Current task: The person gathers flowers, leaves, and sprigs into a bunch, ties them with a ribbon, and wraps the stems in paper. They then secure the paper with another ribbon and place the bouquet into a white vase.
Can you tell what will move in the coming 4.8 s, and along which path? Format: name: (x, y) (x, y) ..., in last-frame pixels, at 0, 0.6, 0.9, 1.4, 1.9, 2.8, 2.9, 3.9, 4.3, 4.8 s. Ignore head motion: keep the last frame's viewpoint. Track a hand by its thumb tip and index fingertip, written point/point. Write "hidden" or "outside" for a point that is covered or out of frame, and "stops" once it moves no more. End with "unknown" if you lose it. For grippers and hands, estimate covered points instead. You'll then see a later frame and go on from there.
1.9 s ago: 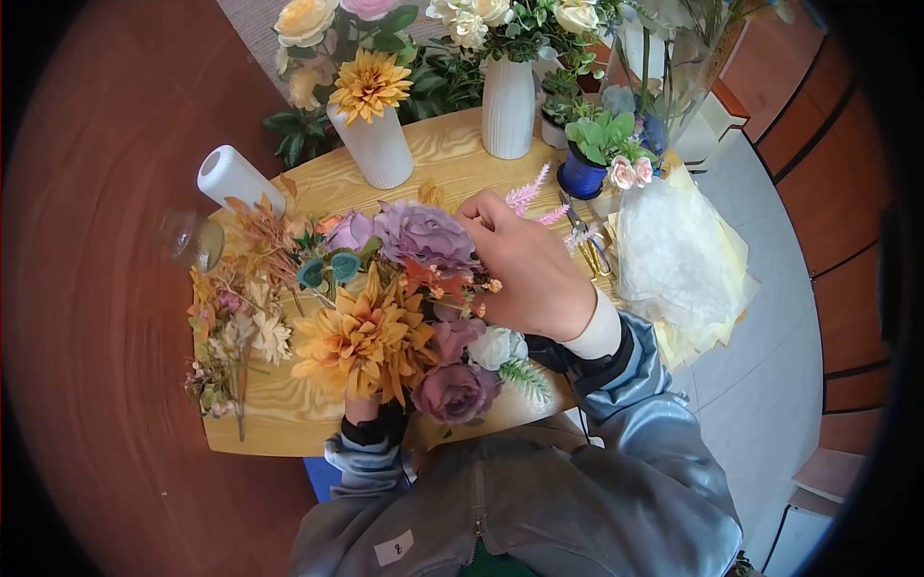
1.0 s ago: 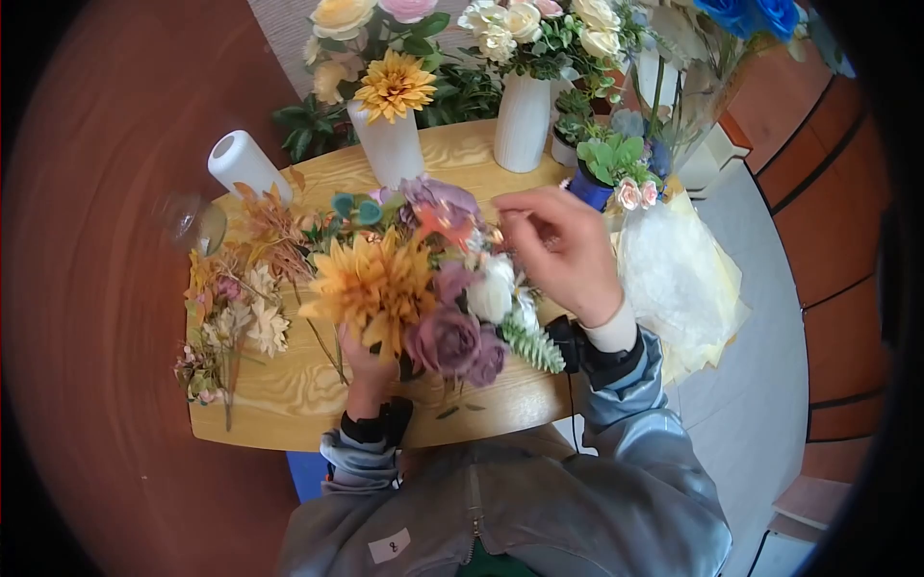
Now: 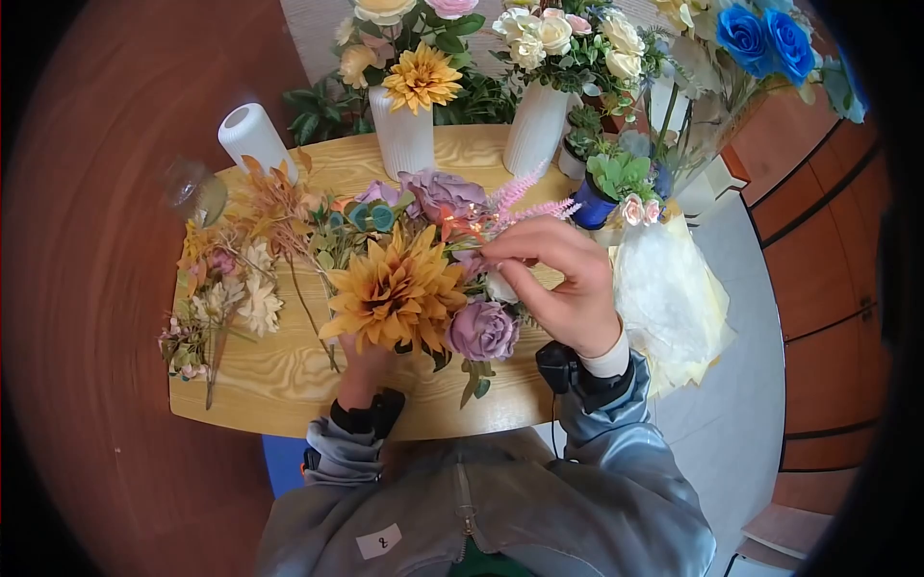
mixed artificial flower bouquet: (426, 267) (413, 249) (410, 243) (416, 240) (416, 236) (399, 222) (397, 224) (404, 228) (396, 224) (396, 227)
left hand: (402, 307)/(389, 282) (384, 297)/(372, 276) (392, 298)/(374, 269) (406, 298)/(379, 271) (401, 304)/(379, 270) (403, 289)/(385, 285) (405, 289)/(387, 284) (408, 290)/(389, 272) (408, 289)/(387, 274) (415, 292)/(395, 284)
right hand: (504, 272)/(494, 251) (534, 283)/(529, 267) (483, 313)/(474, 269) (494, 290)/(493, 263) (502, 270)/(496, 253) (501, 274)/(504, 256) (496, 269)/(502, 249) (456, 278)/(467, 249) (483, 255)/(488, 238) (461, 267)/(463, 245)

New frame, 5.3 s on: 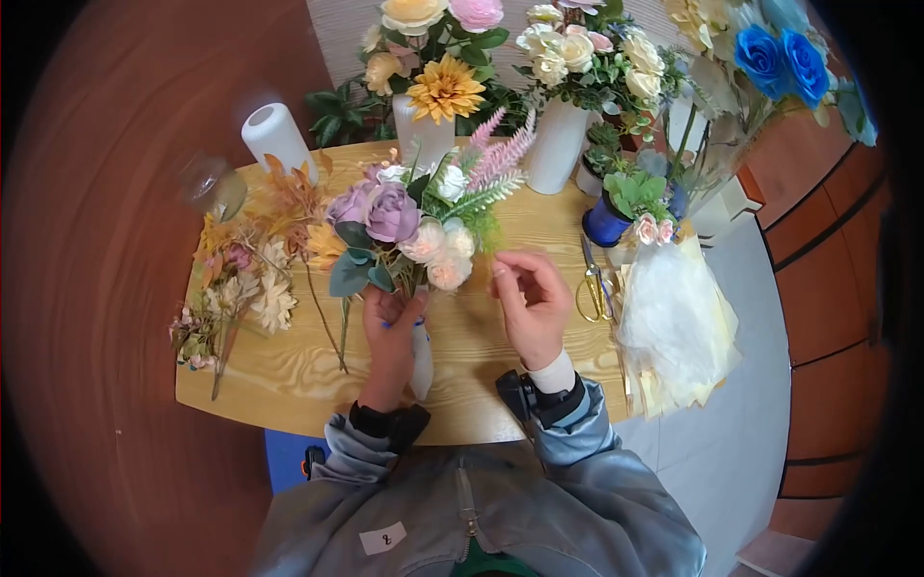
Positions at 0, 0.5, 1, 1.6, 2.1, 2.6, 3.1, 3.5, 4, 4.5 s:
mixed artificial flower bouquet: (411, 231) (453, 258) (461, 256) (412, 244) (425, 261) (434, 265) (435, 262) (422, 258) (419, 250) (411, 241)
left hand: (423, 294)/(402, 280) (441, 327)/(426, 300) (423, 347)/(426, 324) (420, 336)/(422, 322) (424, 320)/(422, 300) (424, 315)/(416, 307) (427, 314)/(414, 303) (409, 309)/(412, 295) (418, 310)/(403, 295) (414, 305)/(397, 298)
right hand: (494, 273)/(495, 258) (458, 331)/(457, 298) (470, 333)/(471, 300) (451, 335)/(452, 305) (490, 300)/(458, 223) (473, 284)/(470, 219) (517, 255)/(518, 217) (531, 259)/(537, 226) (505, 293)/(492, 274) (467, 325)/(464, 287)

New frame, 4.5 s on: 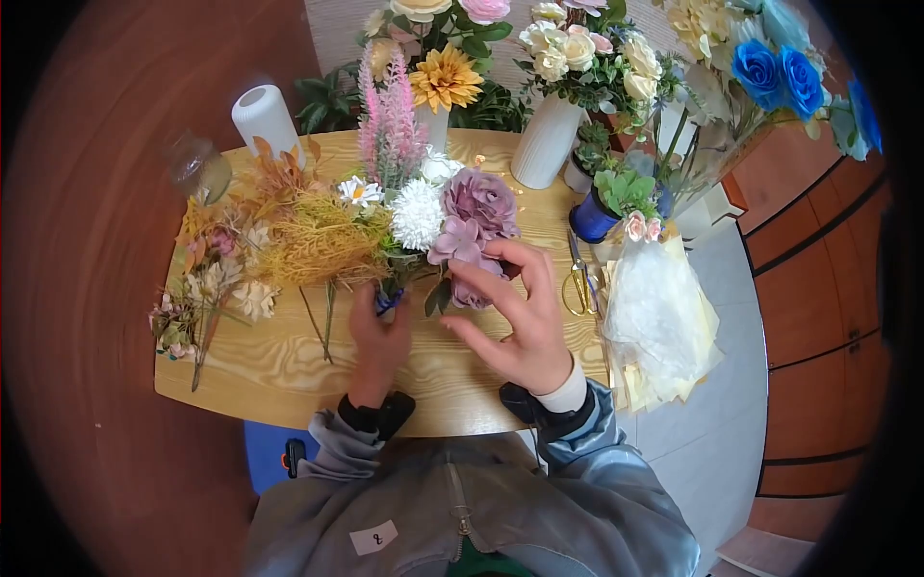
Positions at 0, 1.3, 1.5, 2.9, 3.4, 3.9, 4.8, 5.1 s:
right hand: (466, 313)/(467, 273) (465, 299)/(479, 257) (461, 305)/(465, 257) (466, 295)/(474, 253) (462, 302)/(474, 256) (467, 282)/(467, 256) (515, 260)/(512, 249) (507, 268)/(514, 243)

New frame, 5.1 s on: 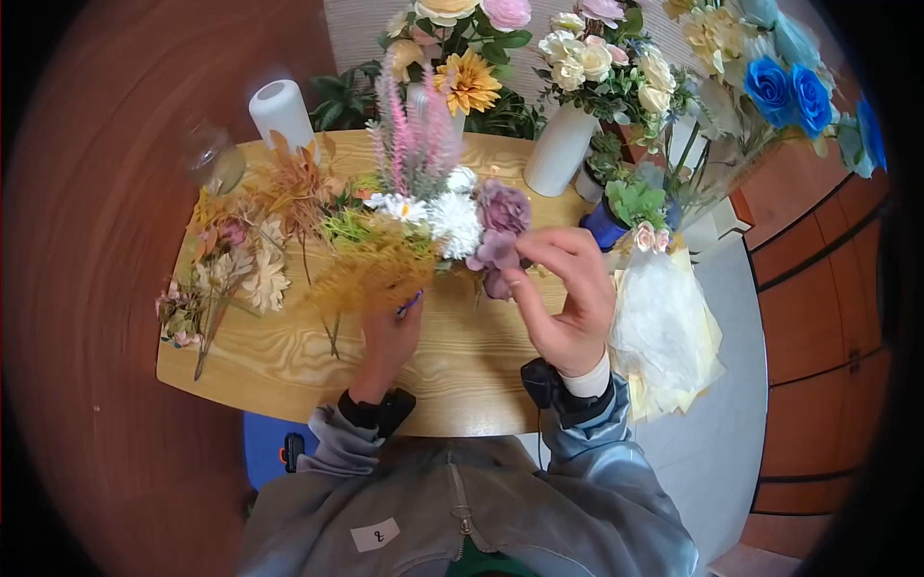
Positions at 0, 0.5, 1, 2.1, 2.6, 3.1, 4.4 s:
mixed artificial flower bouquet: (419, 231) (436, 252) (447, 262) (430, 256) (429, 272) (435, 292) (454, 309)
left hand: (415, 297)/(405, 282) (419, 337)/(411, 320) (418, 303)/(401, 288) (399, 302)/(387, 283) (402, 310)/(394, 288) (426, 312)/(418, 289) (422, 301)/(421, 272)
right hand: (521, 270)/(530, 245) (513, 262)/(520, 238) (508, 278)/(509, 254) (497, 290)/(508, 250) (552, 324)/(537, 310) (521, 313)/(509, 298) (488, 317)/(473, 275)

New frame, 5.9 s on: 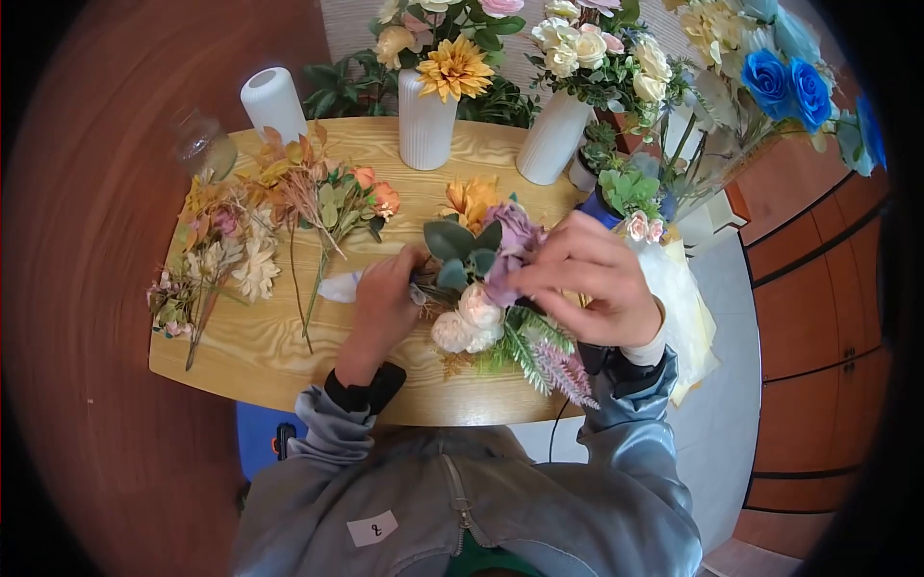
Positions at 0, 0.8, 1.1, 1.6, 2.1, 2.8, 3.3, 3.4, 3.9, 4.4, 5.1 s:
mixed artificial flower bouquet: (476, 281) (470, 231) (465, 212) (455, 214) (461, 216) (458, 218) (437, 201) (441, 206) (440, 206) (432, 202) (449, 196)
left hand: (423, 283)/(424, 261) (418, 286)/(411, 260) (430, 283)/(421, 257) (430, 293)/(419, 270) (427, 290)/(419, 275) (428, 295)/(422, 270) (424, 273)/(405, 245) (425, 277)/(403, 250) (431, 285)/(409, 248) (436, 279)/(418, 255) (441, 282)/(406, 246)
right hand: (539, 297)/(524, 283) (560, 241)/(557, 223) (533, 245)/(531, 199) (507, 243)/(528, 194) (539, 225)/(547, 201) (558, 227)/(569, 199) (496, 292)/(528, 251) (469, 286)/(511, 219) (478, 266)/(512, 205) (486, 254)/(496, 213) (443, 274)/(459, 255)

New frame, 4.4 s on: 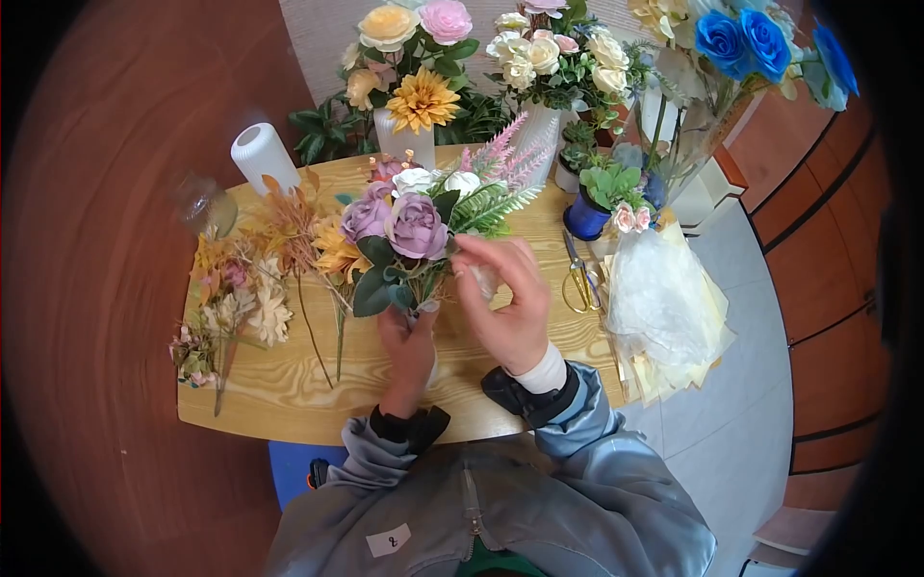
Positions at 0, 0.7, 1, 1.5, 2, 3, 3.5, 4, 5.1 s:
mixed artificial flower bouquet: (419, 231) (433, 223) (453, 237) (409, 229) (410, 232) (420, 242) (417, 236) (424, 236) (433, 242)
left hand: (433, 302)/(413, 282) (439, 304)/(400, 276) (437, 321)/(429, 295) (426, 302)/(427, 286) (424, 306)/(414, 282) (434, 319)/(436, 308) (424, 298)/(439, 290) (433, 300)/(446, 295) (431, 326)/(433, 301)
right hand: (468, 272)/(468, 233) (439, 296)/(452, 276) (451, 313)/(448, 283) (433, 322)/(441, 311) (448, 300)/(453, 280) (436, 312)/(430, 289) (449, 294)/(452, 275) (439, 287)/(438, 275) (459, 311)/(458, 300)

